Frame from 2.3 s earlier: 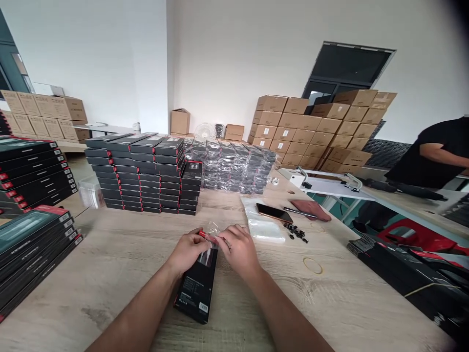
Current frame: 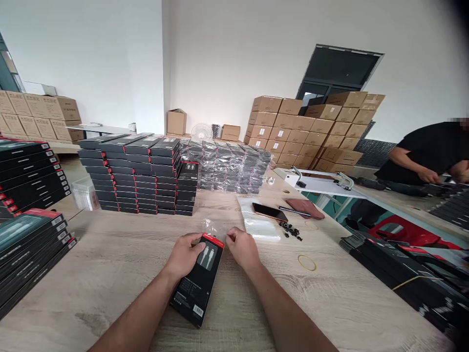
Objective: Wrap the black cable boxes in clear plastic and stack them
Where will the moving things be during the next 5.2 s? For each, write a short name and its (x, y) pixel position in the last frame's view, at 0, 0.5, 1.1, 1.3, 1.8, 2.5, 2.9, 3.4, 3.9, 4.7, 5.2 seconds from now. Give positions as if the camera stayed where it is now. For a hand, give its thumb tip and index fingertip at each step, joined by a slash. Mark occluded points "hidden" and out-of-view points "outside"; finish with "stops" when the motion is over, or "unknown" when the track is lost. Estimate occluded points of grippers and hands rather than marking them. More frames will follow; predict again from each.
black cable box with red top: (199, 278) (198, 280) (199, 281) (199, 286) (200, 286) (199, 271) (200, 277) (201, 287) (201, 289) (199, 293) (196, 294)
clear plastic bag: (213, 228) (213, 230) (214, 230) (216, 233) (216, 232) (211, 224) (214, 228) (218, 233) (220, 235) (217, 236) (215, 237)
left hand: (208, 242)/(210, 235) (208, 244)/(211, 237) (209, 247)/(212, 239) (212, 252)/(216, 244) (214, 251)/(217, 242) (203, 236)/(205, 229) (209, 242)/(210, 231) (216, 252)/(218, 242) (215, 253)/(219, 242) (214, 259)/(219, 247) (211, 259)/(216, 247)
right hand: (229, 235)/(227, 238) (221, 236)/(225, 231) (224, 243)/(228, 238) (223, 243)/(227, 236) (232, 237)/(231, 240) (224, 233)/(223, 237) (224, 232)/(224, 230) (223, 237)/(223, 238) (226, 245)/(219, 237) (227, 245)/(221, 240) (227, 247)/(223, 249)

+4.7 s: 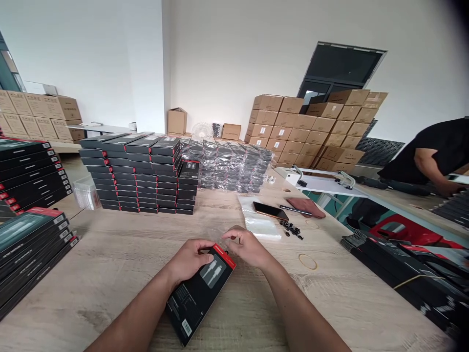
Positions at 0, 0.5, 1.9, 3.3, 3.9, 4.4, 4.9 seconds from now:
black cable box with red top: (199, 291) (197, 292) (197, 275) (210, 239) (228, 229) (198, 229) hidden
clear plastic bag: (218, 235) (215, 236) (213, 226) (212, 234) (227, 252) (187, 263) hidden
left hand: (214, 257)/(219, 246) (212, 257)/(217, 246) (205, 239)/(207, 231) (202, 254)/(201, 242) (219, 269)/(217, 246) (183, 287)/(182, 237) unknown
right hand: (227, 244)/(221, 239) (228, 245)/(224, 248) (226, 241)/(224, 244) (211, 250)/(208, 239) (237, 218)/(232, 218) (214, 232)/(209, 231) (199, 251)/(198, 251)

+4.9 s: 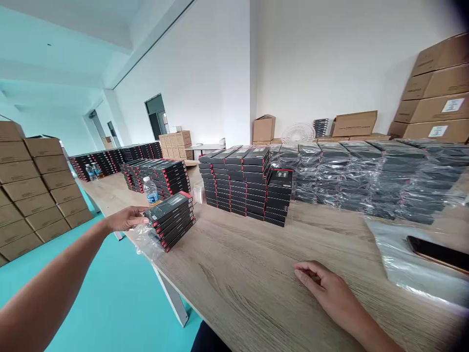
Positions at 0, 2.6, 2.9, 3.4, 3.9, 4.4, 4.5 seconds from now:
black cable box with red top: (281, 178) (314, 298) (310, 294) (311, 299) (311, 300) (304, 301) (308, 304)
clear plastic bag: hidden (413, 266) (417, 263) (320, 266) (336, 265) (331, 262) (328, 262)
right hand: (295, 270)/(292, 271) (428, 279)/(447, 295) (458, 247)/(458, 261) (334, 261)/(333, 268) (361, 264)/(366, 275) (339, 268)/(345, 269) (334, 270)/(338, 270)

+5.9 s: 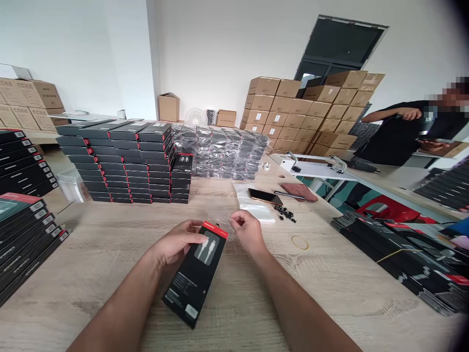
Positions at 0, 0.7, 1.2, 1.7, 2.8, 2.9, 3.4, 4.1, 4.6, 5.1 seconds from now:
black cable box with red top: (196, 272) (201, 267) (203, 260) (204, 249) (223, 229) (223, 228) (232, 221) outside outside outside
clear plastic bag: (220, 217) (217, 215) (215, 214) (212, 209) (225, 228) (224, 232) (228, 249) outside outside outside
left hand: (207, 238)/(207, 223) (211, 238)/(207, 219) (208, 230)/(210, 221) (203, 219)/(203, 213) (216, 244)/(214, 239) (217, 243)/(218, 235) (230, 256)/(225, 222) outside outside outside
right hand: (231, 219)/(231, 222) (222, 225)/(214, 227) (228, 225)/(228, 229) (223, 220)/(224, 224) (224, 241)/(219, 225) (228, 229)/(223, 218) (244, 209)/(238, 208) (218, 229)/(215, 219) (218, 227)/(215, 220) (221, 227)/(217, 220)

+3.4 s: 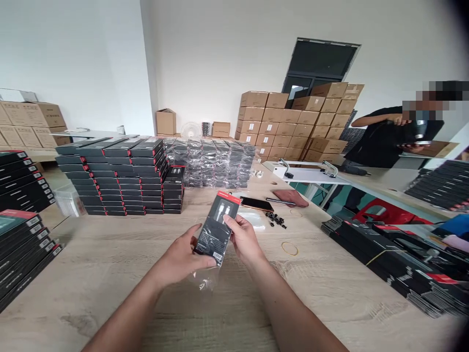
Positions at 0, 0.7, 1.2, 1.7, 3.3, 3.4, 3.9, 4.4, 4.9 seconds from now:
black cable box with red top: (218, 228) outside outside outside outside stops
clear plastic bag: (211, 254) outside outside outside hidden hidden hidden hidden hidden
black cable box with red top: (174, 174) (174, 174) (174, 174) (174, 174) (173, 240) (178, 245) (182, 254) (186, 265) (182, 272)
clear plastic bag: hidden (203, 226) (203, 226) (203, 226) (203, 226) (207, 236) (206, 215) (213, 216) (227, 212)
left hand: (212, 260)/(210, 229) outside outside outside (169, 222)/(172, 214) (175, 224)/(174, 214) (186, 228)/(188, 230) (189, 225)/(194, 238) (190, 227)/(190, 246)
right hand: (225, 215)/(222, 215) (205, 236)/(202, 227) (206, 235)/(204, 228) (209, 234)/(206, 228) (211, 229)/(202, 219) (211, 230)/(210, 229) (225, 213)/(227, 220) (235, 212)/(234, 217) (231, 210)/(230, 214)

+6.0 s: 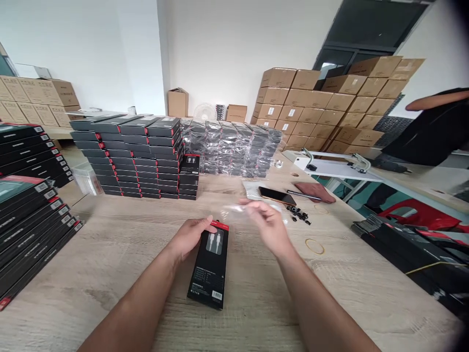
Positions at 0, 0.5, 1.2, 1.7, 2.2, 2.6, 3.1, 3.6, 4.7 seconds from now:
black cable box with red top: (210, 264) (213, 268) (212, 265) (213, 265) (212, 265) (211, 265) (210, 264) (211, 276) (211, 258)
clear plastic bag: (231, 211) (221, 204) (218, 229) (219, 228) (216, 229) (215, 228) (221, 220) (227, 225) (227, 214)
left hand: (214, 218)/(218, 232) (196, 204)/(219, 234) (214, 222)/(215, 232) (213, 219)/(216, 233) (219, 230)/(218, 231) (219, 227)/(220, 227) (218, 229)/(217, 231) (223, 250)/(223, 235) (216, 228)/(222, 220)
right hand: (248, 209)/(246, 210) (239, 181)/(240, 180) (220, 235)/(217, 231) (225, 232)/(223, 237) (223, 233)/(222, 236) (222, 232)/(221, 232) (239, 221)/(232, 220) (234, 225)/(230, 225) (238, 222)/(238, 225)

